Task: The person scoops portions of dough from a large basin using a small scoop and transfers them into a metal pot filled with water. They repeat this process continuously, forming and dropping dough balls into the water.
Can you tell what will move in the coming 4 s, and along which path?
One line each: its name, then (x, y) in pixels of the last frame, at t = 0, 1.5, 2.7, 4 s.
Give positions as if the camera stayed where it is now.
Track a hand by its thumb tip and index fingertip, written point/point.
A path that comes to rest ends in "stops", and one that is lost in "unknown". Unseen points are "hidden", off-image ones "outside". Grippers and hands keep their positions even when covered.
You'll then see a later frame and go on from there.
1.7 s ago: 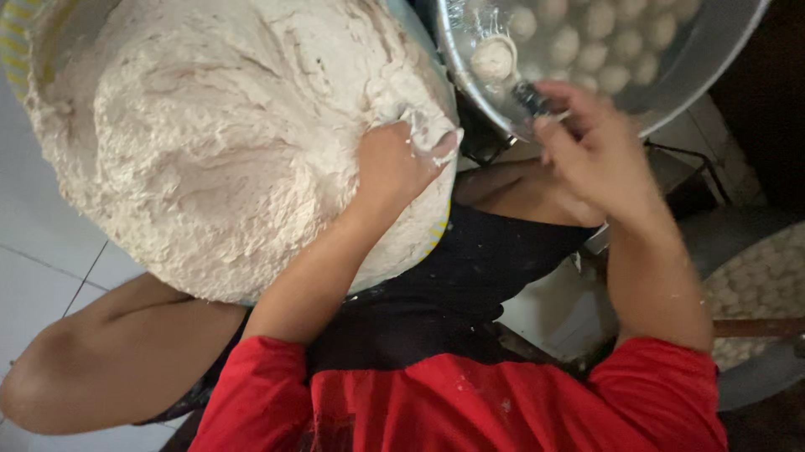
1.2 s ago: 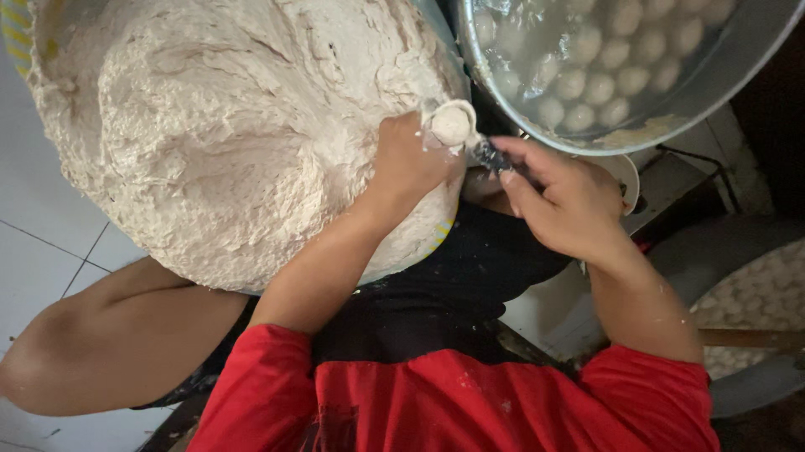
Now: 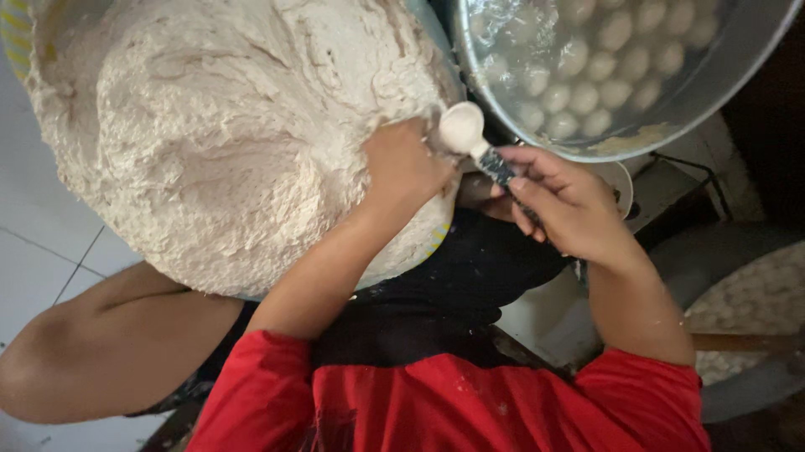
small white scoop with black handle: (488, 158) (540, 50) (556, 83) (480, 165)
left hand: (449, 156)/(427, 139) (450, 140)/(415, 127) (456, 131)/(441, 132) (463, 158)/(452, 147)
right hand: (517, 183)/(498, 157) (553, 84)/(565, 43) (567, 120)/(571, 67) (496, 198)/(485, 153)

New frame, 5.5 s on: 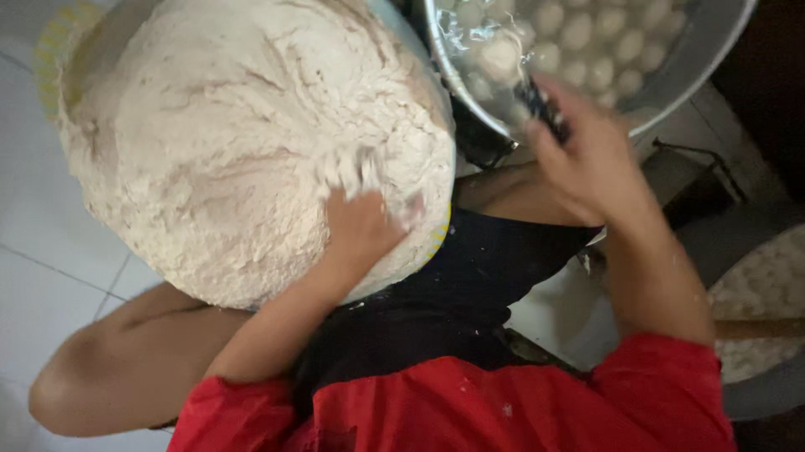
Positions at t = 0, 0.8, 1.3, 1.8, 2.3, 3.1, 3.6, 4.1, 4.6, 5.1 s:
small white scoop with black handle: (527, 90) (349, 38) (474, 81) (455, 179) (536, 91) (513, 121) (467, 167) (524, 113) (465, 173) (509, 87)
left hand: (414, 208)/(389, 211) (262, 183)/(219, 191) (398, 139)/(384, 149) (441, 165)/(428, 149) (438, 144)/(421, 146) (453, 152)/(412, 160) (454, 159)/(436, 150) (459, 160)/(417, 165) (444, 161)/(429, 152) (335, 176)/(317, 189)
right hand: (537, 129)/(537, 79) (389, 48)/(376, 27) (480, 107)/(482, 70) (477, 203)/(465, 164) (547, 118)/(549, 78) (528, 158)/(521, 111) (487, 198)/(481, 157) (531, 151)/(530, 101) (480, 205)/(473, 166) (508, 135)/(505, 101)

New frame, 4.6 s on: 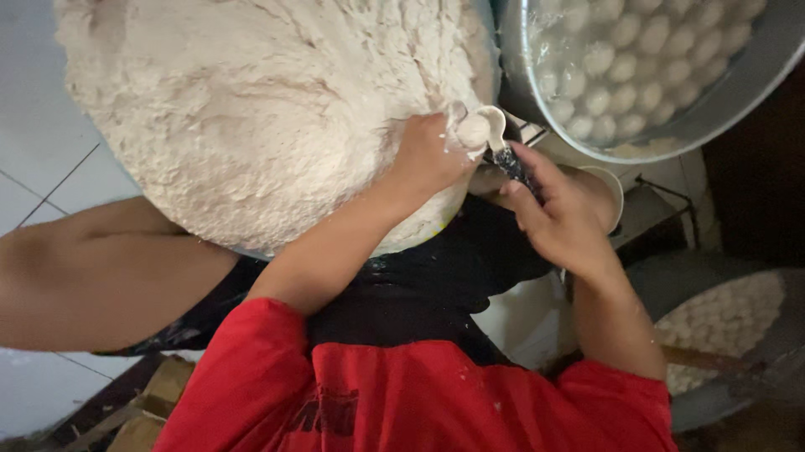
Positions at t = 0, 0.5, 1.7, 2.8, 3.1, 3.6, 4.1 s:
small white scoop with black handle: (503, 154) (576, 78) (616, 83) (575, 110) (529, 131) (597, 84) (513, 139)
left hand: (484, 138)/(471, 125) (375, 123)/(346, 134) (160, 64)/(98, 39) (491, 120)/(480, 118) (494, 129)/(485, 112) (496, 114)/(461, 112) (486, 136)/(478, 120)
right hand: (511, 190)/(513, 150) (561, 126)/(565, 92) (605, 122)/(630, 96) (578, 146)/(582, 113) (535, 165)/(542, 116) (602, 113)/(619, 73) (524, 172)/(528, 123)

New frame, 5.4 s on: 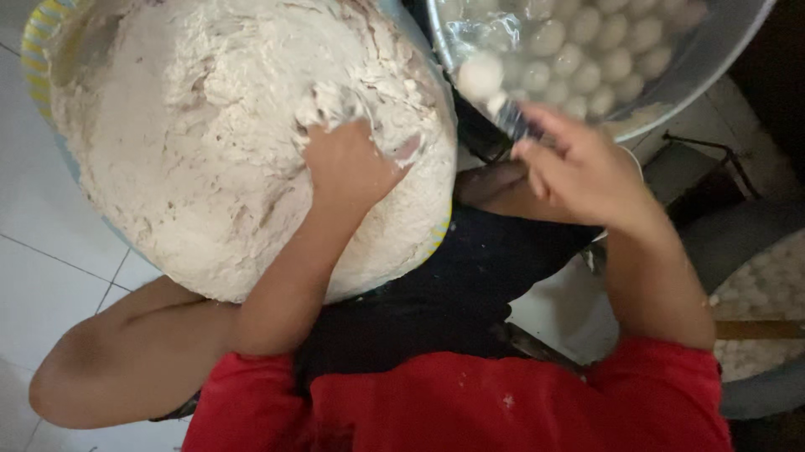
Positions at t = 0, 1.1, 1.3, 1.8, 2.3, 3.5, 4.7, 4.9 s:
small white scoop with black handle: (507, 114) (473, 148) (526, 83) (465, 158) (538, 62) (470, 158) hidden hidden
left hand: (418, 150)/(374, 151) (445, 136)/(416, 134) (454, 134)/(418, 142) (453, 145)/(435, 134) (461, 139)/(430, 148) (379, 188)/(368, 177) (344, 211)/(320, 198) (390, 231)/(362, 218)
right hand: (525, 151)/(515, 107) (503, 172)/(488, 148) (549, 116)/(547, 82) (496, 185)/(487, 153) (554, 96)/(557, 58) (450, 208)/(434, 161) (328, 396)/(321, 370) (350, 326)/(346, 313)

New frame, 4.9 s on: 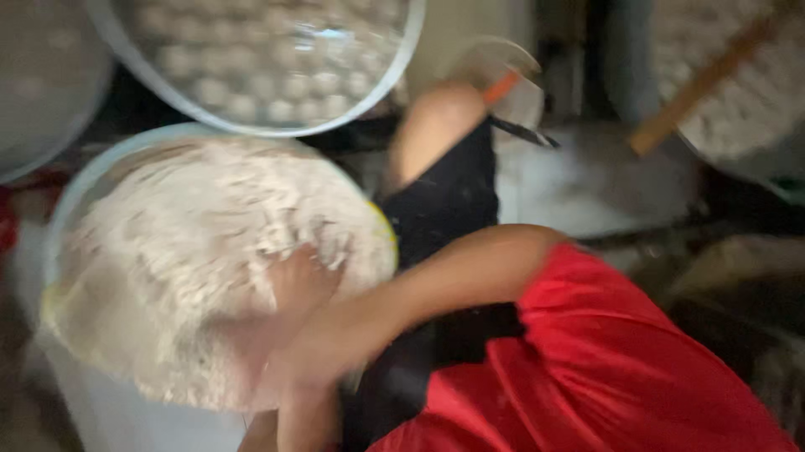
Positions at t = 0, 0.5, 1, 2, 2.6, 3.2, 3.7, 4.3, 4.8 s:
small white scoop with black handle: hidden (651, 11) (730, 11) (721, 100) (677, 100) (597, 27) outside (276, 41) (275, 36)
long wooden-handled ladle: (699, 83) (699, 83) (650, 87) (632, 139) (599, 139) hidden hidden hidden hidden
left hand: (342, 261)/(315, 271) (321, 245)/(301, 257) (322, 243)/(293, 247) (321, 244)/(291, 250) (320, 243)/(293, 253) (172, 281)/(113, 291) (141, 159)/(121, 188) (326, 193)/(277, 191) (277, 175)/(269, 192)
right hand: (292, 357)/(298, 350) (604, 20)/(619, 18) (671, 31)/(670, 31) (685, 109)/(748, 105) (638, 104)/(632, 102) unknown

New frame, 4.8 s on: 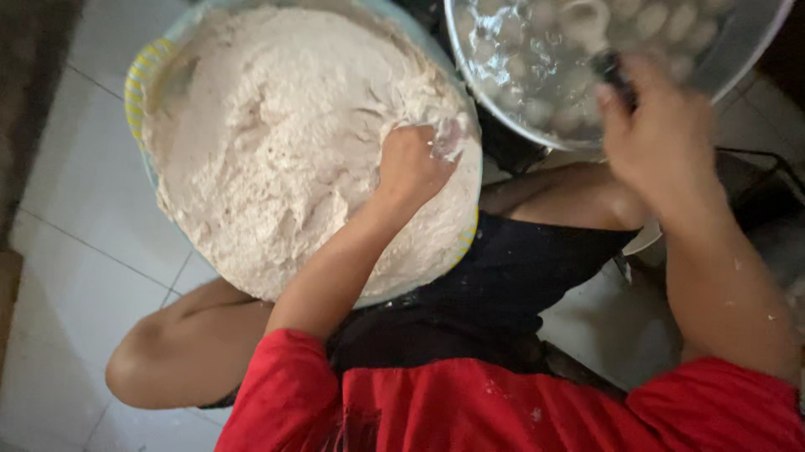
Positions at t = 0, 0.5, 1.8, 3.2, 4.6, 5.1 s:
small white scoop with black handle: (604, 60) (487, 163) (545, 104) (492, 154) (487, 156) (565, 82)
left hand: (458, 144)/(435, 148) (467, 158)/(454, 147) (479, 145)/(439, 158) (474, 156)/(462, 145) (474, 153)/(461, 145) (483, 138)/(459, 146)
right hand: (601, 99)/(612, 81) (510, 181)/(503, 152) (559, 134)/(556, 93) (514, 179)/(505, 141) (509, 179)/(500, 143) (571, 107)/(572, 70)

